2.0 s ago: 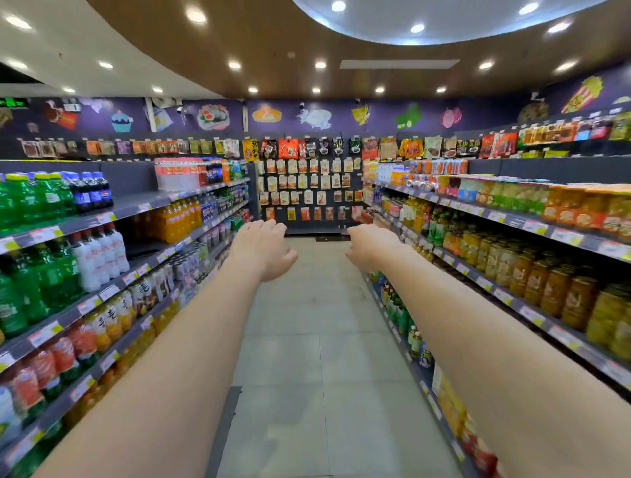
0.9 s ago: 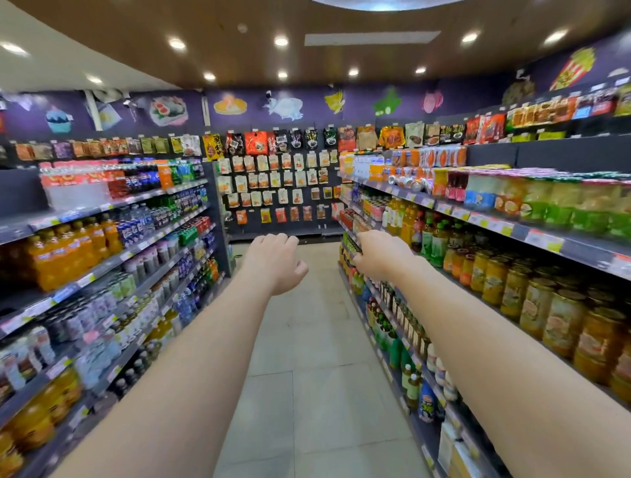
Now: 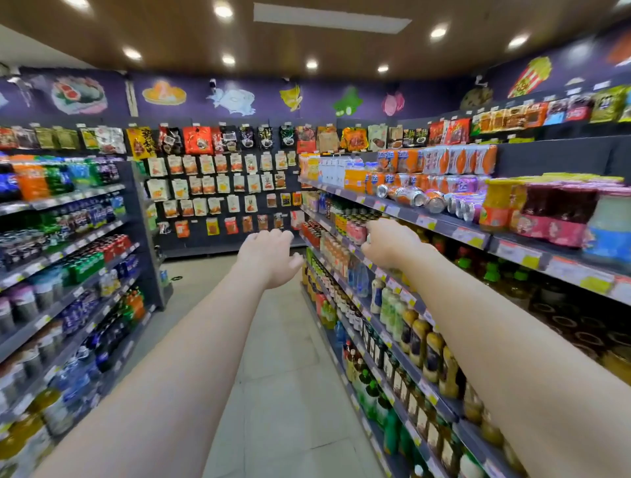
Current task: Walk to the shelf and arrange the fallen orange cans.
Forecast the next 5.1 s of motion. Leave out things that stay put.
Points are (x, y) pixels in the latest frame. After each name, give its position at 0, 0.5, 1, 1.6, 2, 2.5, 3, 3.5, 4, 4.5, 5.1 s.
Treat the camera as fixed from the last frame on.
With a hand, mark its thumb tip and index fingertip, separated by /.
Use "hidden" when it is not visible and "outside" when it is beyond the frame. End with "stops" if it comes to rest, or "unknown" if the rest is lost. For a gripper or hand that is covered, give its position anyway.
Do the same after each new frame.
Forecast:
silver and orange Jianlibao can: hidden hidden (382, 192) (382, 192) (382, 192) (381, 190) (382, 182) (376, 177) (378, 181) (378, 184) (371, 181)
left hand: (298, 253)/(287, 241) (324, 204)/(317, 198) (334, 191)/(332, 185) (356, 189)/(357, 185) (363, 185)/(364, 183) (362, 185)/(364, 185) (359, 187)/(364, 186) (369, 176)/(378, 175) (377, 177)/(382, 169) (378, 181)/(383, 173) (373, 177)/(377, 170)
right hand: (364, 240)/(370, 238) (368, 202)/(372, 201) (371, 188)/(377, 188) (373, 185)/(380, 184) (373, 185)/(383, 186) (374, 196)/(385, 190) (376, 187)/(386, 182) (373, 181)/(381, 176) (381, 188)/(390, 177) (387, 200)/(405, 188) (383, 186)/(395, 181)

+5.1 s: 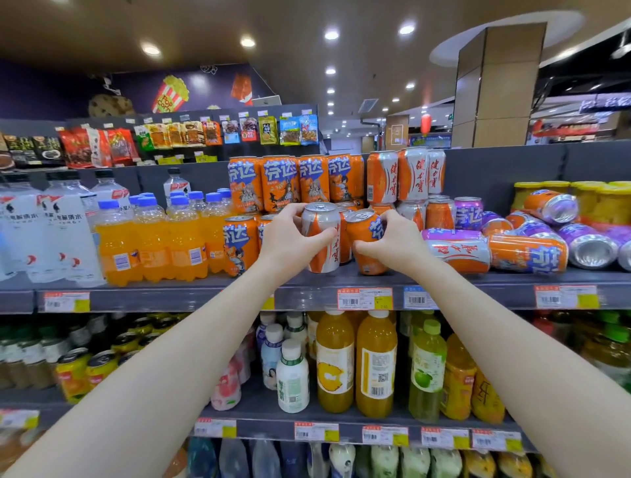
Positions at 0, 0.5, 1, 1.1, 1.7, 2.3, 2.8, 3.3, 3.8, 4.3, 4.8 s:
silver and orange Jianlibao can: (321, 237) (291, 228) (304, 226) (318, 226) (397, 241) stops
orange Fanta can: (367, 241) (337, 242) (315, 244) stops
silver and orange Jianlibao can: (458, 255) (458, 255) (458, 255) (458, 255) (446, 256) (449, 238) (449, 240) (474, 243) stops
orange Fanta can: (527, 253) (527, 253) (527, 253) (527, 253) (527, 253) (527, 253) (527, 253) (514, 249) (529, 235) (533, 245) (549, 249)
left hand: (333, 227)/(313, 204) (301, 213)/(283, 193) (313, 213)/(296, 194) (327, 211)/(310, 193) (412, 230)/(386, 207) (381, 205)/(371, 192) (389, 184)/(391, 179) (486, 220)/(484, 199) (503, 240)/(507, 209) (515, 260)/(530, 219) (526, 262)/(527, 222)
right hand: (352, 243)/(372, 226) (326, 252)/(340, 227) (325, 255)/(333, 231) (356, 245)/(355, 226) (450, 269)/(446, 234) (427, 243)/(443, 231) (446, 239)/(449, 219) (510, 271)/(506, 237) (512, 257)/(517, 223) (511, 262)/(509, 226) (550, 252)/(552, 223)

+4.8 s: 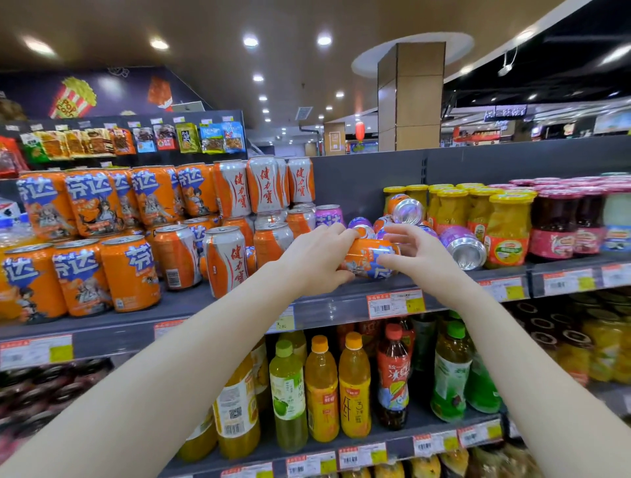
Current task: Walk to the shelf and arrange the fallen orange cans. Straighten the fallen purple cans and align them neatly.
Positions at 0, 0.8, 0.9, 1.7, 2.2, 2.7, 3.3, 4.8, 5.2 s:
silver and orange Jianlibao can: (226, 260) (226, 260) (226, 260) (194, 266) (176, 269) stops
silver and orange Jianlibao can: (273, 248) (273, 248) (273, 248) (251, 259) (207, 264) (213, 263) (217, 258) stops
orange Fanta can: (371, 257) (363, 248) (359, 250) (351, 248) (351, 248) (351, 248) (351, 248) (352, 248) (338, 248)
orange Fanta can: (212, 264) (212, 264) (212, 264) (212, 264) (212, 264) (247, 252) (252, 254) (248, 243) (248, 243)
left hand: (358, 271)/(359, 229) (342, 242)/(337, 212) (304, 223)/(301, 203) (219, 254)/(206, 225) (225, 248)/(225, 218) (226, 249)/(226, 223) (270, 242)/(273, 211) (345, 238)/(345, 207) (351, 237)/(344, 211)
right hand: (376, 259)/(382, 229) (357, 245)/(372, 218) (350, 244)/(364, 218) (242, 273)/(268, 243) (244, 265)/(243, 235) (242, 267)/(253, 242) (286, 237)/(279, 213) (351, 253)/(376, 238) (336, 261)/(345, 245)

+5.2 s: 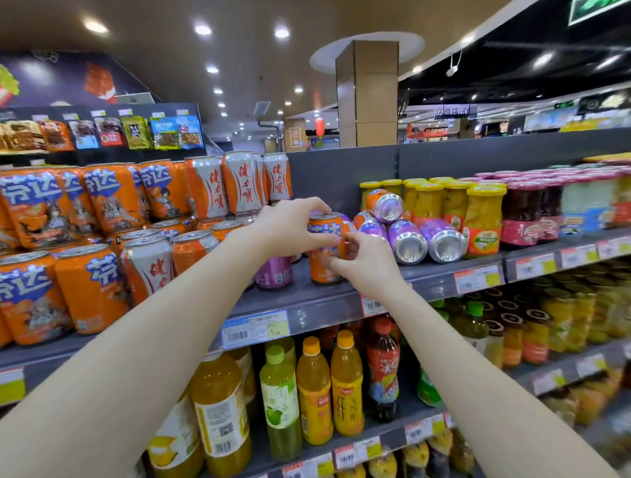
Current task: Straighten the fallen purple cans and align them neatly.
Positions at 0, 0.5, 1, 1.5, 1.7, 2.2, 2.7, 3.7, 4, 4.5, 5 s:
orange Fanta can: (328, 247) (307, 246) (307, 250) (300, 227) stops
purple Fanta can: (373, 234) (371, 243) (370, 242) (384, 252) (383, 250) (364, 237) (337, 249) (332, 250) (332, 248) (331, 249) (313, 253)
purple Fanta can: (443, 240) (443, 240) (443, 240) (443, 240) (443, 240) (443, 240) (434, 232) (441, 236) (439, 234) (373, 230) (348, 235)
left hand: (342, 235)/(331, 209) (322, 235)/(308, 209) (334, 220)/(326, 195) (366, 235)/(355, 250) (383, 234)/(364, 263) (375, 251)/(350, 239) (351, 262)/(330, 236) (349, 264)/(320, 239) (349, 265)/(321, 242) (348, 265)/(321, 240) (333, 267)/(307, 239)
right hand: (327, 261)/(334, 244) (370, 239)/(371, 227) (357, 253)/(381, 229) (367, 263)/(385, 250) (368, 268)/(390, 240) (377, 258)/(382, 234) (432, 231)/(444, 227) (423, 245)/(457, 233) (428, 241)/(457, 235) (378, 233)/(397, 236) (353, 245)/(363, 235)

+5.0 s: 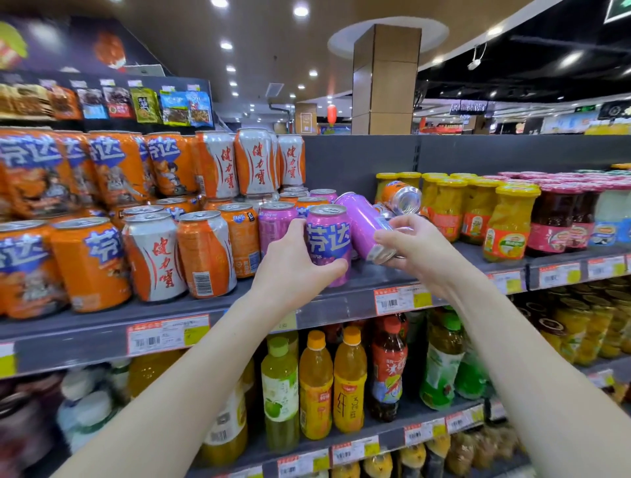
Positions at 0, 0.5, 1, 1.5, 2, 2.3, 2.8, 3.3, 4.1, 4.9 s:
purple Fanta can: (328, 244) (318, 246) (287, 249) (277, 246) (290, 252) stops
purple Fanta can: (366, 228) (359, 242) (332, 242) (319, 244) stops
purple Fanta can: (417, 231) (417, 231) (417, 231) (417, 231) (404, 243) (410, 239) (388, 235) (386, 235) (388, 234) (384, 231)
orange Fanta can: (401, 197) (401, 197) (401, 197) (401, 197) (401, 197) (401, 197) (401, 197) (403, 187) (410, 209) (417, 234)
left hand: (350, 260)/(322, 229) (340, 262)/(304, 226) (311, 261)/(273, 229) (301, 262)/(244, 207) (393, 265)/(385, 236) (415, 246)/(404, 233) (425, 228)/(388, 215) (418, 225)/(383, 211) (415, 228)/(376, 210) (395, 237)/(374, 196)
right hand: (371, 238)/(382, 229) (352, 276)/(352, 233) (328, 276)/(330, 232) (336, 264)/(332, 230) (389, 218)/(409, 234) (404, 229)/(413, 237) (404, 254)/(395, 218) (397, 180)/(421, 179) (395, 224)/(414, 213) (412, 262)/(401, 223)

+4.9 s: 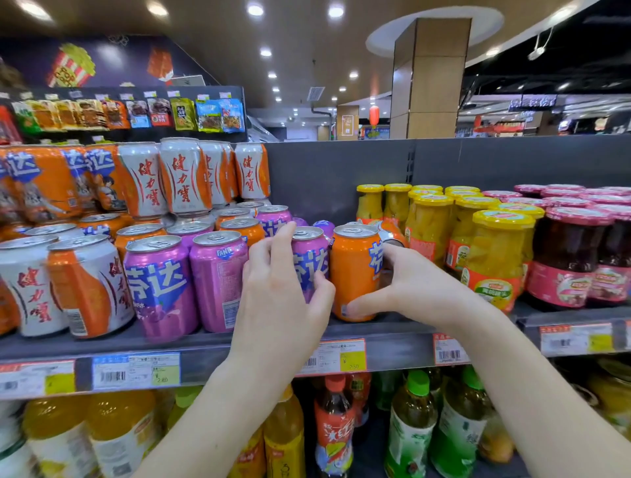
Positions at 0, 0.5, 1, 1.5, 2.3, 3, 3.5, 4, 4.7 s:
purple Fanta can: (309, 266) (297, 300) (281, 279) stops
orange Fanta can: (356, 272) (336, 278) (327, 266) (365, 256) (386, 236) stops
silver and orange Jianlibao can: (313, 254) (313, 254) (313, 254) (313, 254) (313, 254) (313, 257) (312, 219) (302, 216) (305, 185)
left hand: (319, 276)/(293, 222) (353, 270)/(339, 229) (304, 260)/(306, 224) (314, 240)/(301, 228) (307, 231)/(302, 211) (285, 214)/(283, 203) (290, 199)/(287, 177) (309, 207)/(299, 170) (292, 169)/(278, 152)
right hand: (341, 310)/(347, 253) (328, 319)/(325, 269) (315, 301)/(323, 251) (344, 285)/(369, 240) (317, 253)/(328, 258) (287, 242)/(304, 257) (290, 234)/(323, 189) (293, 229)/(313, 184) (308, 197)/(316, 189)

